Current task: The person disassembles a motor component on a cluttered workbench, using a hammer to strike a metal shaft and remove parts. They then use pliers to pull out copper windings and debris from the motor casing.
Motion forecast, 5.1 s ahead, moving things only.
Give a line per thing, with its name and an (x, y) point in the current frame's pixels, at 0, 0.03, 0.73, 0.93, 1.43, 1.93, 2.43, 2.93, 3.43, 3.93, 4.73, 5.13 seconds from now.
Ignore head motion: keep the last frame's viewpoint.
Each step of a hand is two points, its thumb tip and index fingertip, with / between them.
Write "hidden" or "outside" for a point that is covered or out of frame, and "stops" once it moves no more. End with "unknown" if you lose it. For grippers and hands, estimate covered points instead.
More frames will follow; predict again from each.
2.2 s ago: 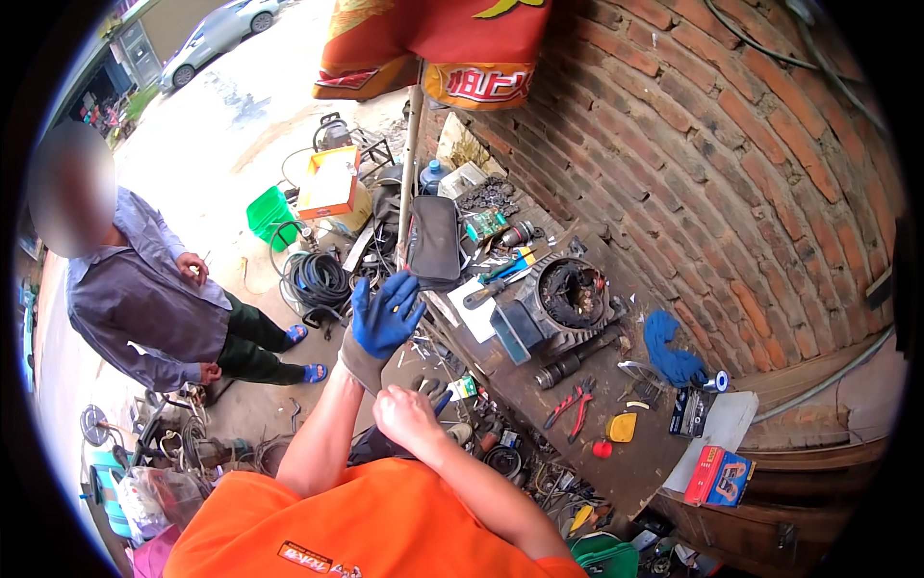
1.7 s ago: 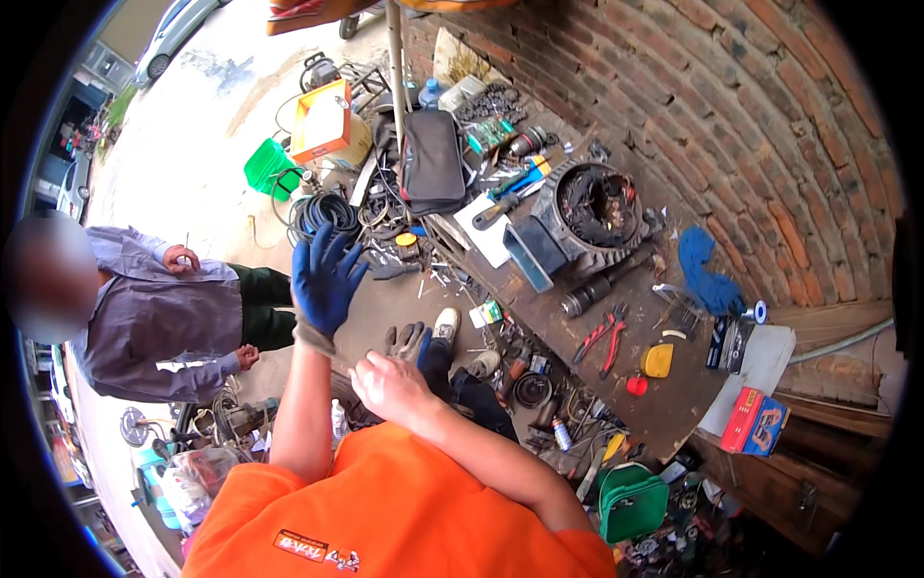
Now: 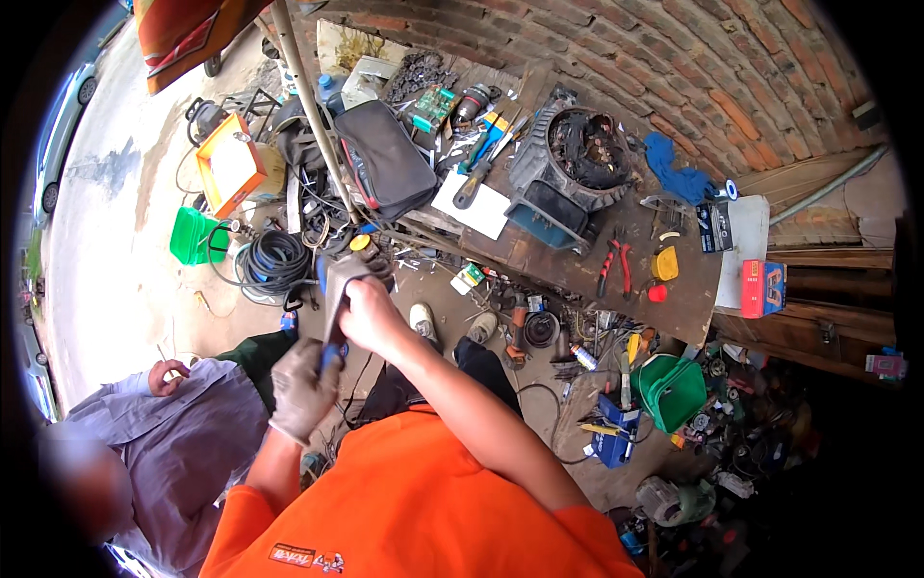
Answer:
left hand: (340, 358)/(334, 362) (344, 368)/(338, 370) (468, 420)/(457, 410) (514, 421)/(497, 411) (555, 152)/(528, 119) (556, 150)/(523, 101) (546, 176)/(530, 120) (566, 213)/(568, 141) (560, 203)/(560, 137) (552, 190)/(555, 128) (536, 166)/(530, 126) (575, 140)/(524, 103)
right hand: (332, 295)/(329, 293) (329, 287)/(330, 290) (352, 269)/(357, 204) (434, 232)/(432, 171) (615, 227)/(622, 214) (620, 191)/(642, 167) (599, 205)/(608, 141) (603, 183)/(595, 142) (599, 173)/(602, 135) (605, 155)/(593, 130) (614, 132)/(608, 120) (598, 130)/(592, 124)

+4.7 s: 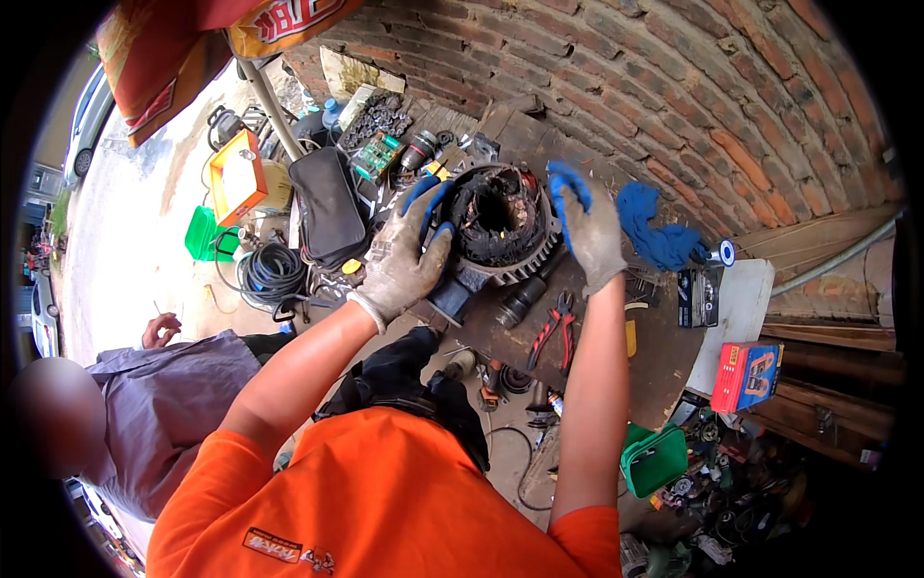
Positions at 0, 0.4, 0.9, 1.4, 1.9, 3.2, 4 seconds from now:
finned motor casing: (497, 228) (488, 232) (487, 233) (487, 242) (478, 236) (465, 249) (478, 233)
burnt copper winding clump: hidden hidden hidden hidden (506, 226) (480, 207) (580, 231)
left hand: (440, 230)/(439, 186) (493, 201)/(452, 155) (476, 204)/(463, 153) (500, 212)/(531, 169) (495, 180)/(503, 163) (448, 221)/(460, 183) (434, 254)/(439, 175)
right hand: (561, 188)/(559, 172) (547, 184)/(545, 175) (511, 218)/(550, 184) (565, 213)/(566, 197) (555, 210)/(560, 198) (509, 239)/(524, 189) (504, 215)/(498, 239)

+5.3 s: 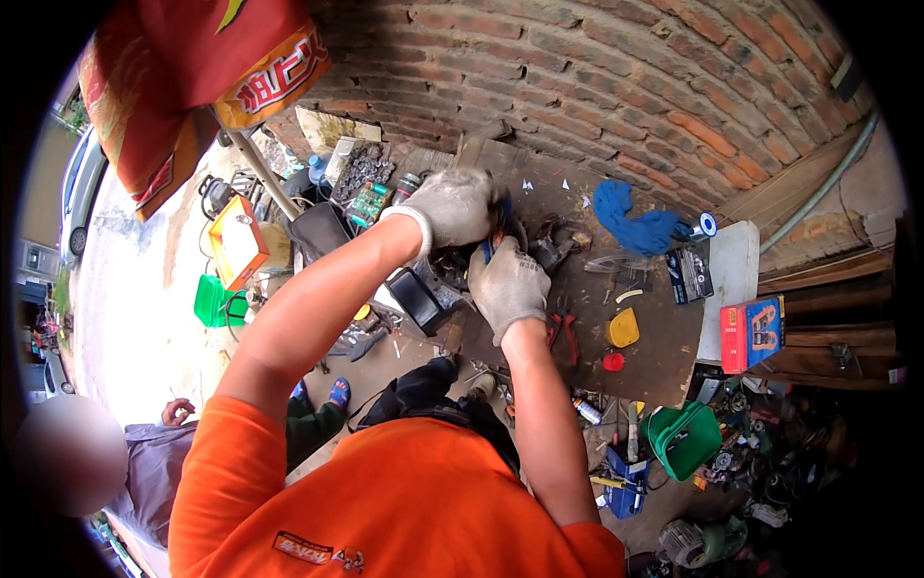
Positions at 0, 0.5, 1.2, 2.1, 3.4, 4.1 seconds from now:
finned motor casing: (462, 267) (468, 252) (470, 252) (455, 248) (486, 253) (482, 254)
tangled copper wire and string scrap: hidden (411, 189) (369, 247) (364, 289) hidden (433, 267)
left hand: (490, 212)/(490, 199) (423, 199)/(420, 170) (382, 252)/(382, 236) (372, 303)/(375, 269) (460, 282)/(486, 257) (456, 284)/(449, 253)
right hand: (480, 249)/(502, 252) (478, 248)/(488, 257) (480, 251)/(494, 264) (446, 310)/(476, 236) (583, 392)/(575, 404) (563, 282)/(565, 298)

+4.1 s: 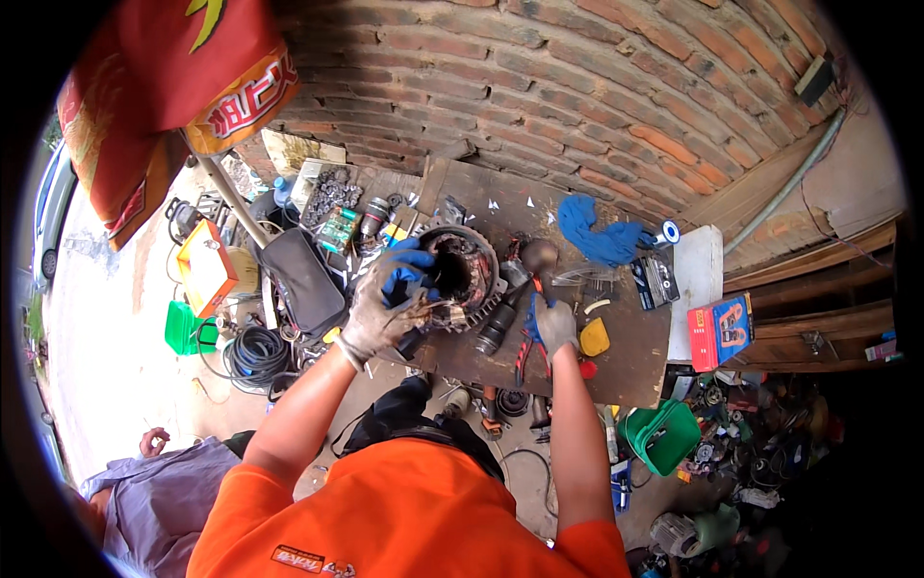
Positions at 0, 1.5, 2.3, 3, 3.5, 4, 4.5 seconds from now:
clear safety glasses: (577, 277) (637, 324) (633, 345) stops
tangled copper wire and string scrap: (409, 293) (334, 287) (440, 195) (432, 186) (459, 201) (437, 191) (431, 186)
left hand: (432, 308)/(424, 278) (382, 288)/(375, 272) (443, 252)/(423, 217) (435, 244)/(412, 238) (436, 242)/(425, 233) (439, 230)/(436, 216) (414, 247)/(403, 216)
right hand: (532, 297)/(535, 312) (632, 326)/(661, 305) (459, 328)/(473, 281) (460, 319)/(475, 271) (454, 317)/(473, 268) (444, 315)/(465, 274) (450, 398)/(481, 354)

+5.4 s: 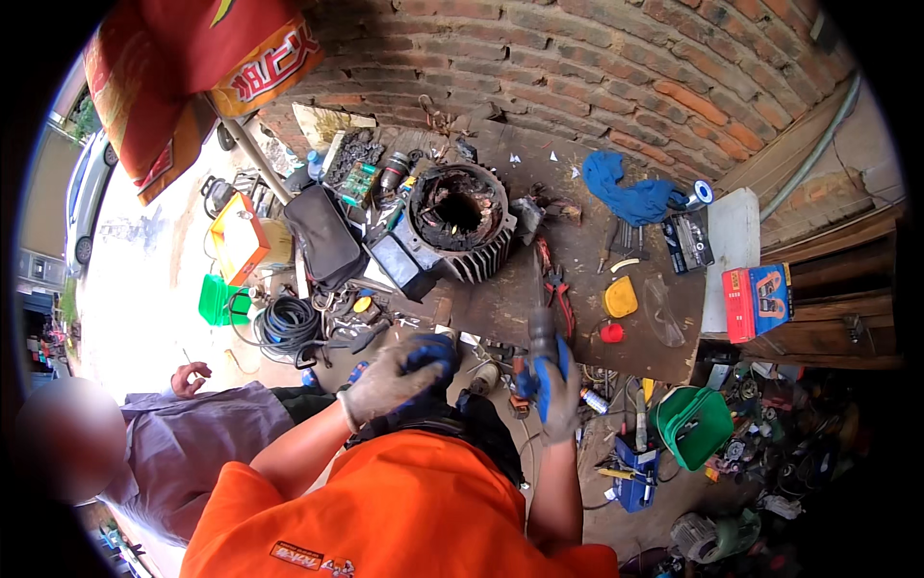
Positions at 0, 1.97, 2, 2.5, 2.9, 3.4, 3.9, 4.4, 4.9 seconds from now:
metal shaft chisel: (543, 329) (435, 459) (441, 467) (482, 494) (461, 489) (482, 505) (469, 498) (462, 506) (434, 509)
left hand: (442, 367)/(447, 354) (390, 380)/(413, 365) (399, 398)/(413, 361) (450, 497)/(489, 463) (430, 481)/(436, 464) (450, 488)/(456, 471) (452, 502)/(459, 480) (447, 508)/(449, 484) (447, 512)/(449, 488)
right hand: (541, 357)/(546, 330) (437, 493)/(450, 468) (434, 490)/(452, 467) (459, 491)/(474, 478) (473, 503)/(482, 486) (496, 529)/(506, 515) (504, 535)/(511, 527) (505, 529)/(513, 517) (511, 508)/(512, 496)

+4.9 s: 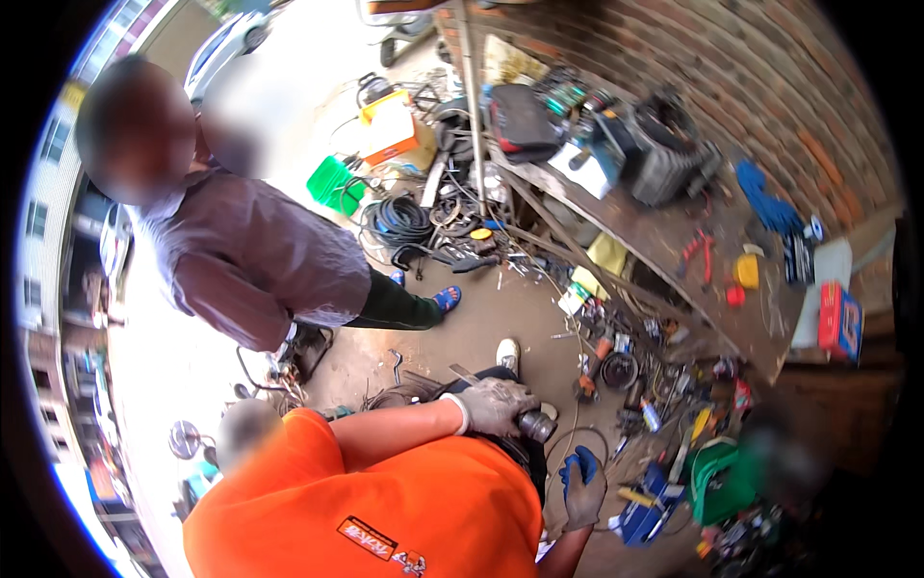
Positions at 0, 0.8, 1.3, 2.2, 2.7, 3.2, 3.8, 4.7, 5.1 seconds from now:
metal shaft chisel: (520, 415) (440, 428) (444, 490) (533, 491) (581, 486) (372, 395) (656, 304) (729, 197) (728, 198)
hammer: hidden (418, 394) (418, 394) (441, 383) (431, 370) (472, 289) (652, 428) (658, 394) (691, 379)
left hand: (516, 434)/(531, 407) (454, 436)/(438, 425) (454, 485)/(452, 491) (640, 469)/(648, 478) (582, 474)/(589, 487) (389, 393)/(381, 388) (633, 320)/(703, 272) (724, 211)/(748, 184) (724, 217)/(748, 187)
right hand: (573, 460)/(577, 449) (555, 377)/(551, 354) (492, 392)/(490, 369) (473, 381)/(467, 388) (463, 361)/(465, 348) (516, 322)/(514, 300) (628, 396)/(642, 389) (668, 382)/(664, 391) (715, 379)/(716, 379)

